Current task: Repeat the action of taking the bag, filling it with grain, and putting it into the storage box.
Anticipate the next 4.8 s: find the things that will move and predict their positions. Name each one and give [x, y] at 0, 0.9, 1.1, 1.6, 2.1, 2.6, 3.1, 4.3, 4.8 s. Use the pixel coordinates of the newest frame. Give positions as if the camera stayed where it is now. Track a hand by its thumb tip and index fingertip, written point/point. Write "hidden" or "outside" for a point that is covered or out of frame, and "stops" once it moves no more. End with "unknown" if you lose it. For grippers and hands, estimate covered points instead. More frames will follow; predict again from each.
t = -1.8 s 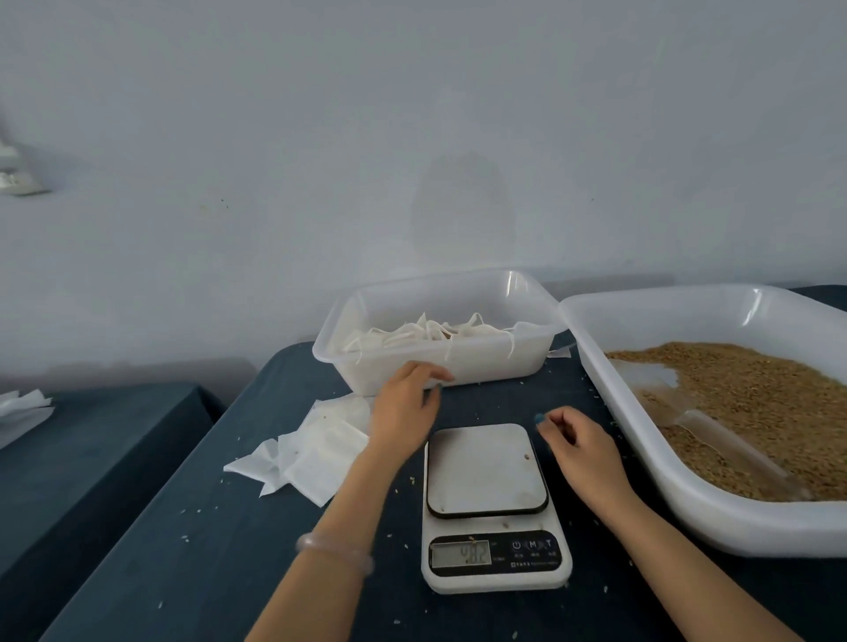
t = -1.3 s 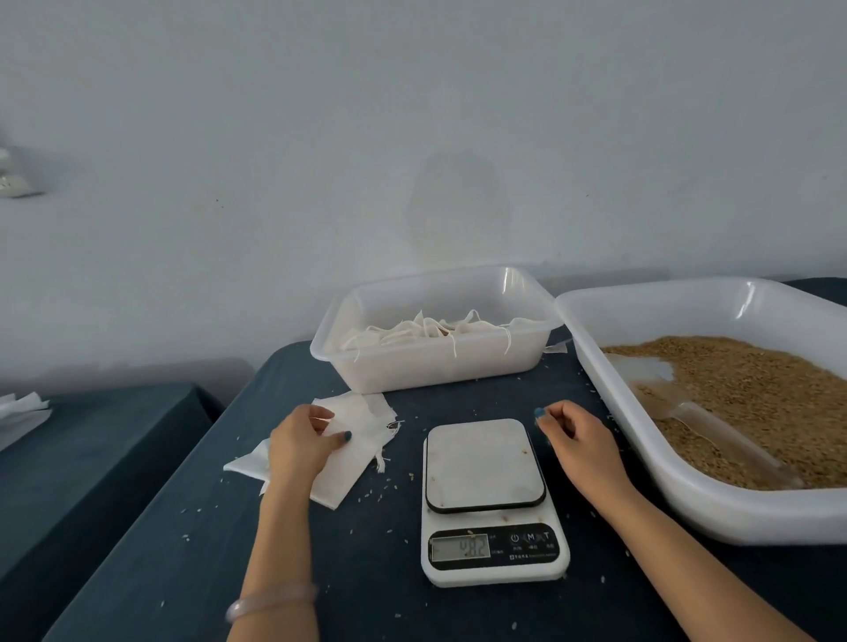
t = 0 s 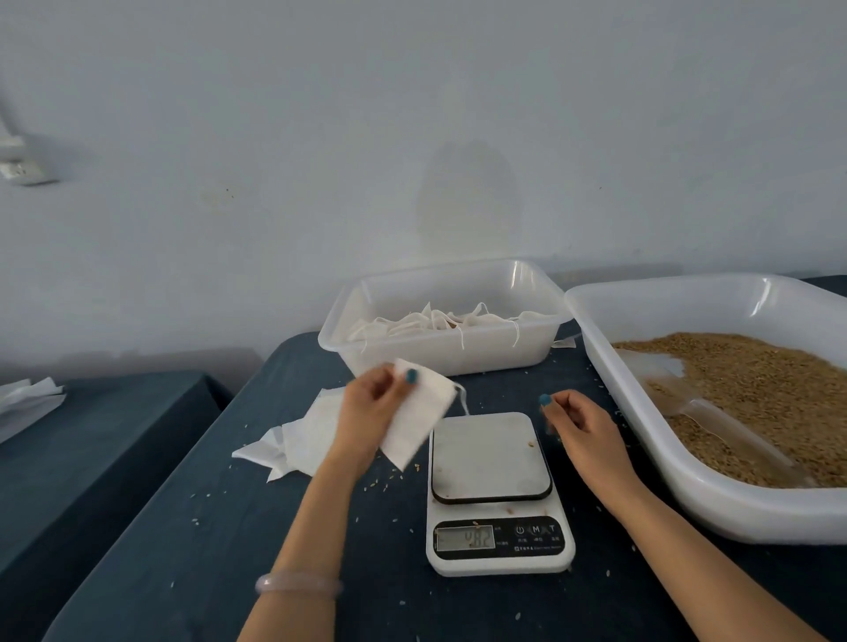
white drawstring filter bag: [416, 412] [484, 429] [484, 424] [486, 419] [488, 425] [484, 437] [473, 421] [460, 409] [461, 410]
clear plastic scoop: [696, 408] [696, 408] [696, 408] [696, 408] [696, 408] [696, 408] [696, 408] [700, 407] [762, 389]
left hand: [410, 372]/[402, 397] [493, 418]/[482, 402] [493, 412]/[481, 402] [476, 393]/[475, 407] [496, 446]/[499, 406] [486, 446]/[482, 426] [486, 434]/[468, 415] [470, 420]/[457, 405] [468, 423]/[459, 409]
right hand: [539, 401]/[539, 415] [502, 428]/[524, 409] [501, 431]/[517, 404] [495, 440]/[504, 415] [504, 429]/[520, 423] [489, 444]/[499, 434] [561, 405]/[547, 389] [692, 402]/[709, 394] [777, 396]/[771, 372]

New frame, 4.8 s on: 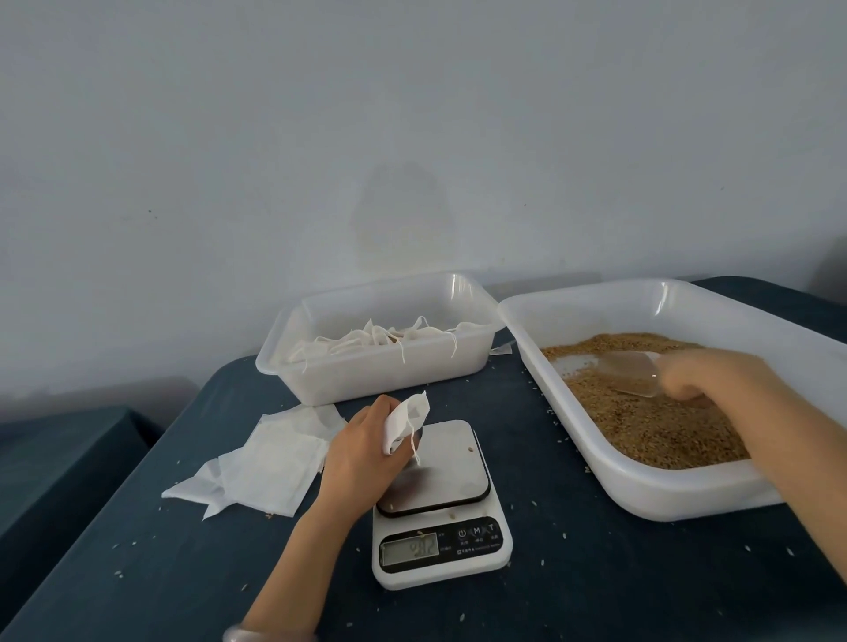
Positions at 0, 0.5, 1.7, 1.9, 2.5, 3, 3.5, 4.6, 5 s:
white drawstring filter bag: [404, 422] [400, 419] [404, 415] [402, 413] [411, 424] [408, 423] [396, 418] [429, 442] [429, 442]
clear plastic scoop: [666, 379] [646, 424] [529, 377] [524, 371] [478, 353] [486, 353] [624, 361] [635, 411] [635, 411]
left hand: [411, 434]/[402, 421] [409, 428]/[397, 411] [412, 421]/[401, 408] [414, 419]/[400, 404] [430, 433]/[420, 404] [417, 421]/[419, 410] [382, 402]/[396, 396] [356, 394]/[375, 399] [368, 399]/[379, 399]
right hand: [674, 384]/[670, 364] [632, 419]/[651, 442] [533, 378]/[524, 369] [535, 373]/[520, 366] [466, 352]/[463, 329] [481, 349]/[479, 329] [609, 357]/[634, 379] [502, 402]/[505, 426] [496, 405]/[507, 433]

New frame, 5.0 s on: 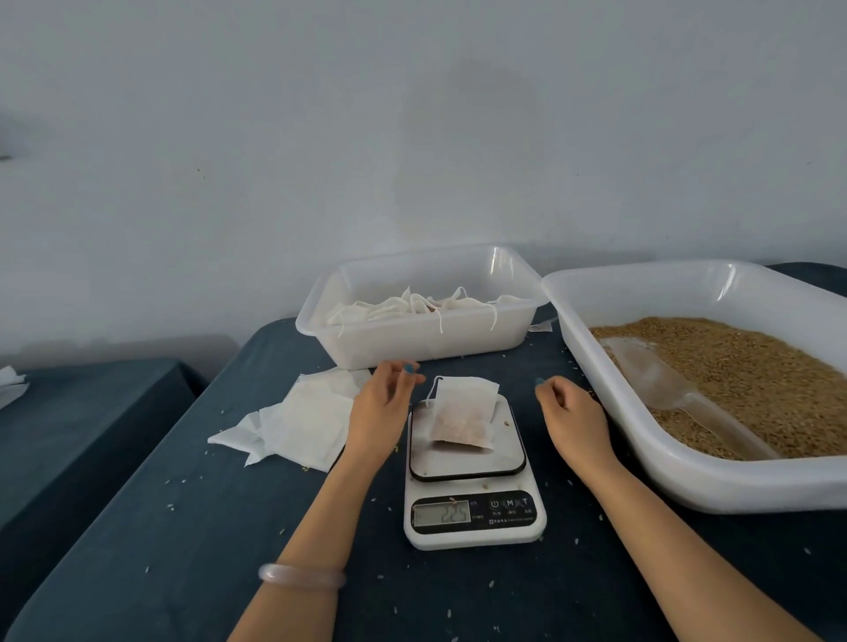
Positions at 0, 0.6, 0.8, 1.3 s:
white drawstring filter bag: [463, 413] [465, 413] [467, 360] [483, 297]
left hand: [404, 365]/[415, 367] [461, 383]/[464, 373] [463, 334]/[472, 319] [467, 283]/[473, 285]

